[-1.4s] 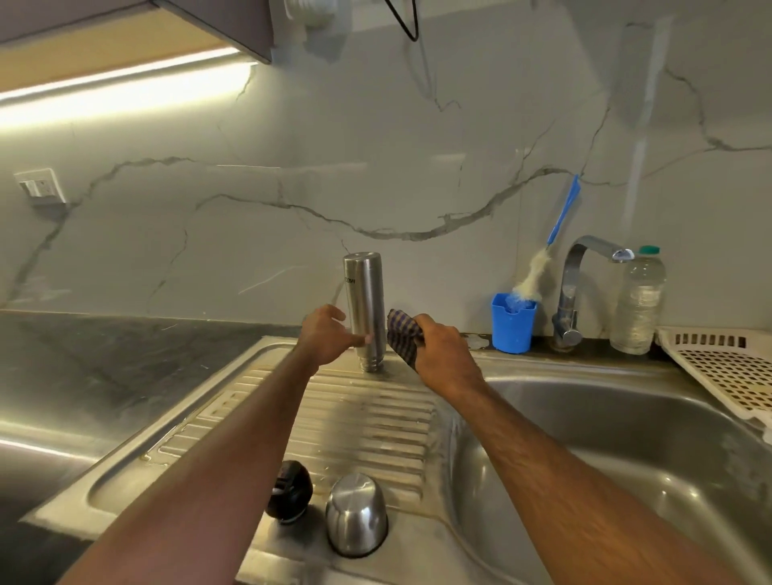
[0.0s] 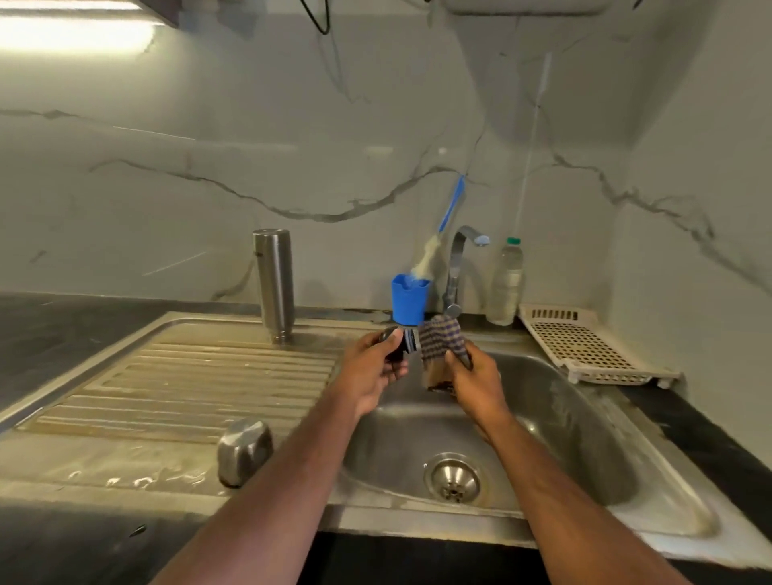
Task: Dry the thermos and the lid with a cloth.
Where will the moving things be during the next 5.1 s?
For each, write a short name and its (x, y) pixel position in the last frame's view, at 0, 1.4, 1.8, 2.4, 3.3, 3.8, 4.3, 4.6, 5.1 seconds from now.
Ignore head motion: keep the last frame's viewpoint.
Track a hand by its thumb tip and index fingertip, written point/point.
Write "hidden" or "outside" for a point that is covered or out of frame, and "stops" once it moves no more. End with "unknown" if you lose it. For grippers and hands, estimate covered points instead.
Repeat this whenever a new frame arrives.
black thermos stopper: (399, 343) (409, 356) (415, 350) (402, 347) (410, 345) (387, 336) (393, 332) (390, 334) (403, 358)
checkered cloth: (442, 350) (414, 337) (424, 350) (428, 359) (422, 373) (408, 376) (416, 369) (417, 369) (420, 380)
left hand: (402, 338)/(400, 341) (423, 370)/(412, 339) (418, 360)/(410, 337) (410, 358)/(402, 336) (418, 362)/(409, 326) (390, 326)/(392, 336) (406, 339)/(392, 325) (410, 350)/(390, 334) (403, 363)/(408, 354)
right hand: (449, 353)/(442, 337) (428, 349)/(410, 330) (434, 348)/(416, 328) (441, 360)/(416, 330) (432, 362)/(416, 337) (422, 366)/(399, 351) (422, 345)/(414, 338) (422, 342)/(417, 340) (422, 340)/(419, 343)

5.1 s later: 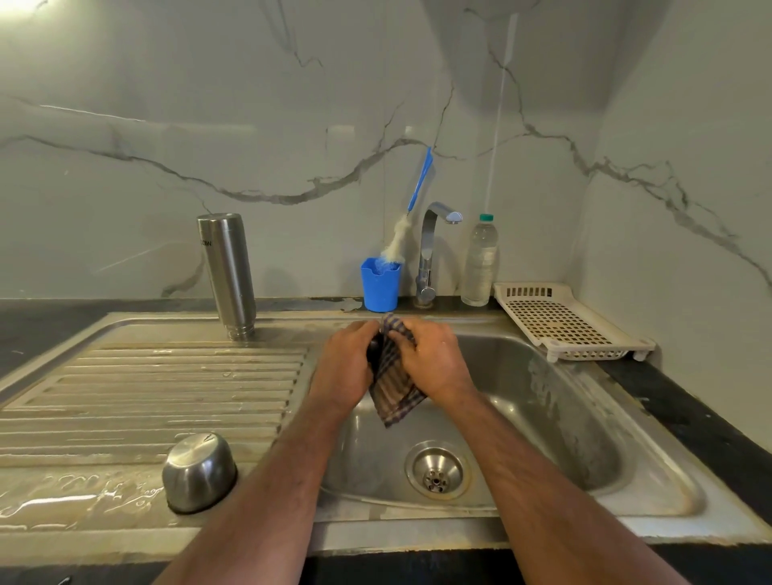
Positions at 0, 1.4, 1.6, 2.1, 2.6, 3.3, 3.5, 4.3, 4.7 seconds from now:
black thermos stopper: (376, 347) (387, 338) (383, 334) (386, 327) (386, 342) (381, 315) (355, 322) (386, 353) (371, 327)
checkered cloth: (394, 372) (407, 334) (402, 333) (404, 332) (396, 320) (405, 343) (387, 341) (395, 336) (393, 357)
left hand: (376, 355)/(380, 345) (399, 352)/(388, 315) (391, 340)/(389, 311) (376, 328)/(378, 318) (384, 350)/(384, 333) (374, 324)/(375, 317) (355, 330)/(351, 327) (378, 350)/(379, 345) (366, 337)/(362, 331)
right hand: (394, 328)/(392, 331) (386, 323)/(391, 317) (385, 317)/(389, 313) (403, 319)/(390, 321) (390, 322)/(381, 310) (411, 319)/(397, 319) (389, 326)/(379, 320) (395, 347)/(383, 321) (400, 331)/(389, 334)

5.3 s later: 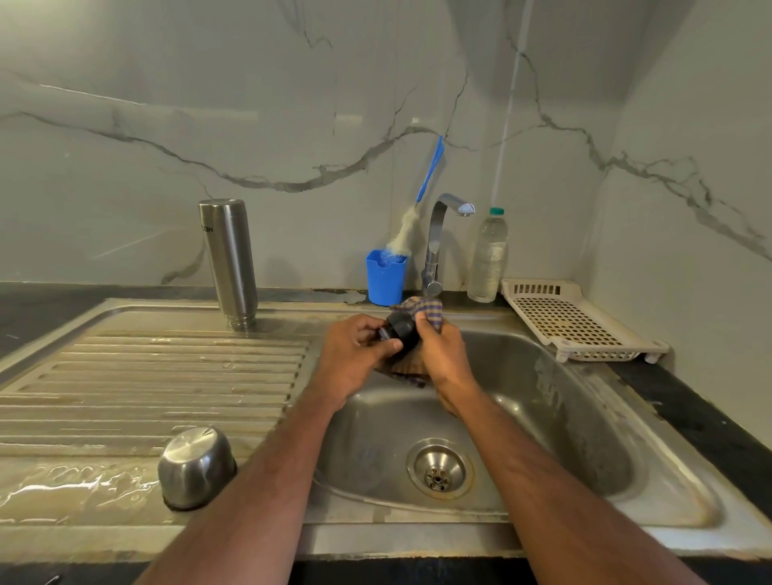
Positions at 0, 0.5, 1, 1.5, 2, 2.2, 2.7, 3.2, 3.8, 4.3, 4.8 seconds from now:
black thermos stopper: (399, 330) (365, 337) (371, 335) (306, 313) (284, 310) stops
steel thermos cup lid: (197, 467) (197, 467) (197, 467) (197, 467) (197, 467) (197, 467) (197, 467) (177, 492) (360, 347) (348, 333) (369, 319)
checkered cloth: (415, 345) (388, 328) (391, 321) (354, 309) (349, 311) (347, 311) (353, 347) (359, 391) (403, 326) (375, 348) (390, 346)
left hand: (397, 347)/(389, 329) (391, 345)/(374, 327) (389, 349)/(374, 321) (327, 322)/(298, 306) (300, 317)/(273, 307) (298, 316)/(270, 312) (313, 321)/(287, 334) (201, 501)/(198, 450) (364, 344)/(363, 341) (372, 341)/(353, 316) (376, 337)/(363, 310)
right hand: (417, 312)/(402, 320) (385, 335)/(376, 322) (392, 319)/(381, 313) (358, 295)/(357, 288) (352, 300)/(351, 290) (349, 302)/(347, 292) (358, 324)/(349, 326) (359, 363)/(351, 375) (398, 325)/(390, 329) (370, 323)/(357, 329) (373, 322)/(367, 327)

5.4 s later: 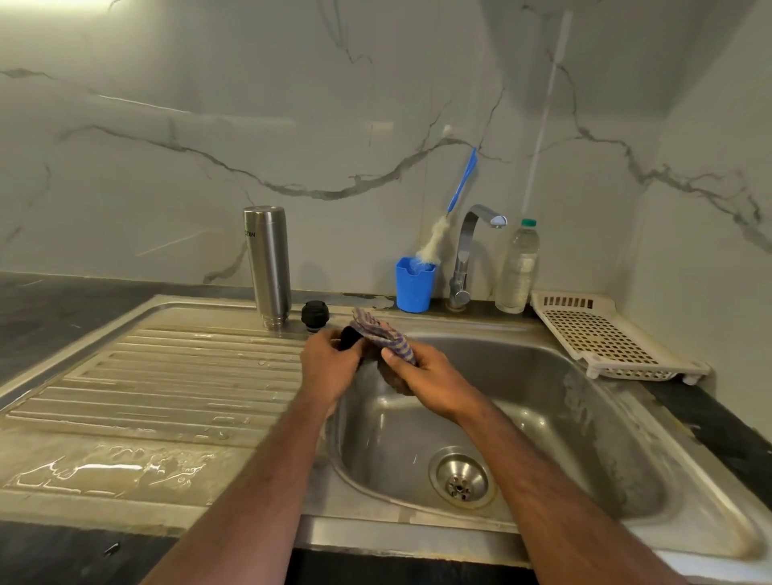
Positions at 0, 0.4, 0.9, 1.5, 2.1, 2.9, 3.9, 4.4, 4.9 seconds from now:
steel thermos cup lid: (353, 338) (384, 318) (384, 339) (400, 355) (368, 329) (389, 331) (368, 333) (403, 336) (358, 328)
checkered cloth: (384, 340) (414, 335) (398, 323) (409, 316) (389, 325) (422, 337) (401, 335) (434, 361) (420, 334)
left hand: (368, 338)/(356, 333) (397, 335)/(373, 319) (398, 358)/(374, 331) (420, 377)/(408, 340) (363, 312)/(386, 325) (399, 359)/(391, 312) (363, 310)/(393, 346) (409, 360)/(405, 313) (369, 341)/(350, 312)
right hand: (382, 352)/(373, 346) (414, 321)/(401, 317) (397, 324)/(387, 317) (418, 314)/(402, 313) (385, 344)/(384, 302) (395, 342)/(398, 333) (384, 358)/(377, 342) (437, 318)/(414, 334) (419, 331)/(420, 325)

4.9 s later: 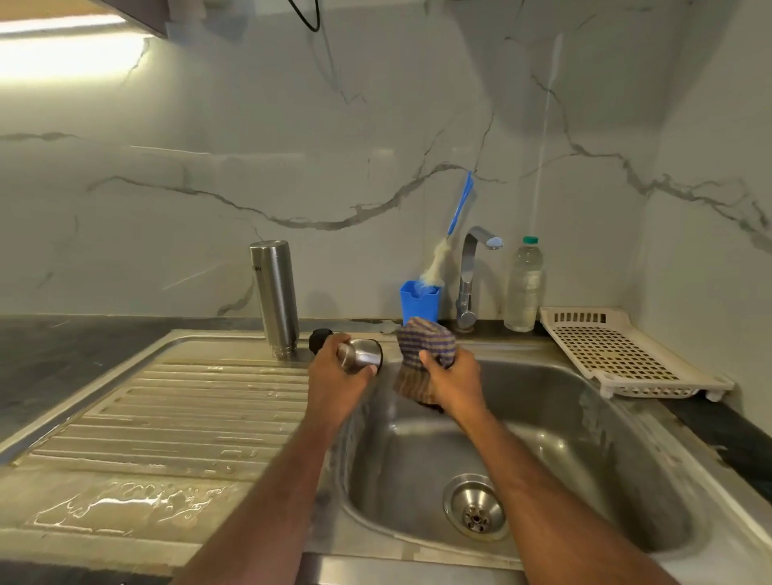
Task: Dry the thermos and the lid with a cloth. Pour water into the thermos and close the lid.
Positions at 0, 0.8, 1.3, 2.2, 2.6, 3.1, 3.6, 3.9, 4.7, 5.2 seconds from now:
checkered cloth: (423, 358) (408, 352) (427, 364) (574, 324) (622, 328) (630, 361) stops
clear plastic water bottle: (523, 287) (523, 287) (523, 287) (523, 287) (523, 287) (523, 287) (523, 287) (524, 289) (493, 408) (471, 397)
green bottle cap: (531, 240) (531, 240) (531, 240) (531, 240) (531, 240) (531, 240) (530, 243) (529, 245) (533, 351) (525, 352)
left hand: (373, 368)/(353, 340) (361, 359)/(354, 337) (391, 360)/(377, 355) (510, 380)/(493, 382) (563, 363)/(544, 365) (536, 330)/(521, 334) (489, 296)/(482, 299) (487, 311)/(483, 311) (528, 430)/(503, 382) (502, 408)/(477, 368)
right hand: (422, 356)/(423, 349) (412, 358)/(410, 341) (428, 354)/(432, 347) (582, 331)/(582, 316) (630, 342)/(620, 322) (582, 330)/(589, 325) (519, 247)/(525, 230) (526, 252)/(528, 242) (515, 350)/(515, 346) (505, 347)/(518, 355)

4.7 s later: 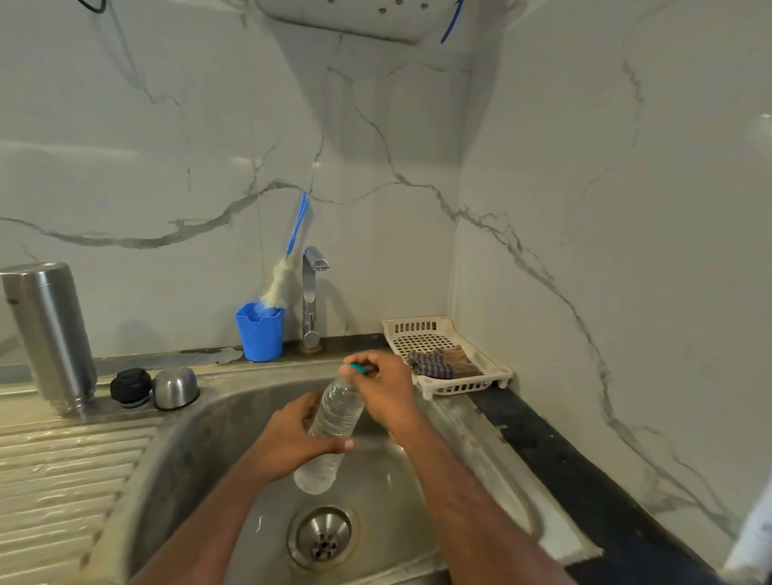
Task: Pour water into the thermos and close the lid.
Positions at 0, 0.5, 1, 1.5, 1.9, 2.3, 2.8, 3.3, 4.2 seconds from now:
clear plastic water bottle: (330, 428) (311, 420) (311, 425) (302, 437) (303, 437) (303, 438) (317, 441) (384, 438) (223, 420)
green bottle cap: (358, 368) (350, 371) (341, 374) (331, 377) (331, 377) (329, 380) (359, 366) (495, 414) (493, 433)
left hand: (356, 447)/(337, 401) (336, 428)/(312, 391) (338, 428)/(314, 396) (330, 442)/(312, 399) (330, 443)/(311, 398) (331, 445)/(312, 402) (349, 449)/(326, 417) (413, 450)/(395, 420) (244, 415)/(235, 382)
right hand: (344, 369)/(345, 364) (335, 367)/(349, 373) (339, 355)/(348, 370) (339, 381)/(330, 363) (341, 382)/(329, 362) (337, 379)/(327, 368) (353, 372)/(356, 357) (490, 411)/(497, 411) (179, 449)/(231, 350)

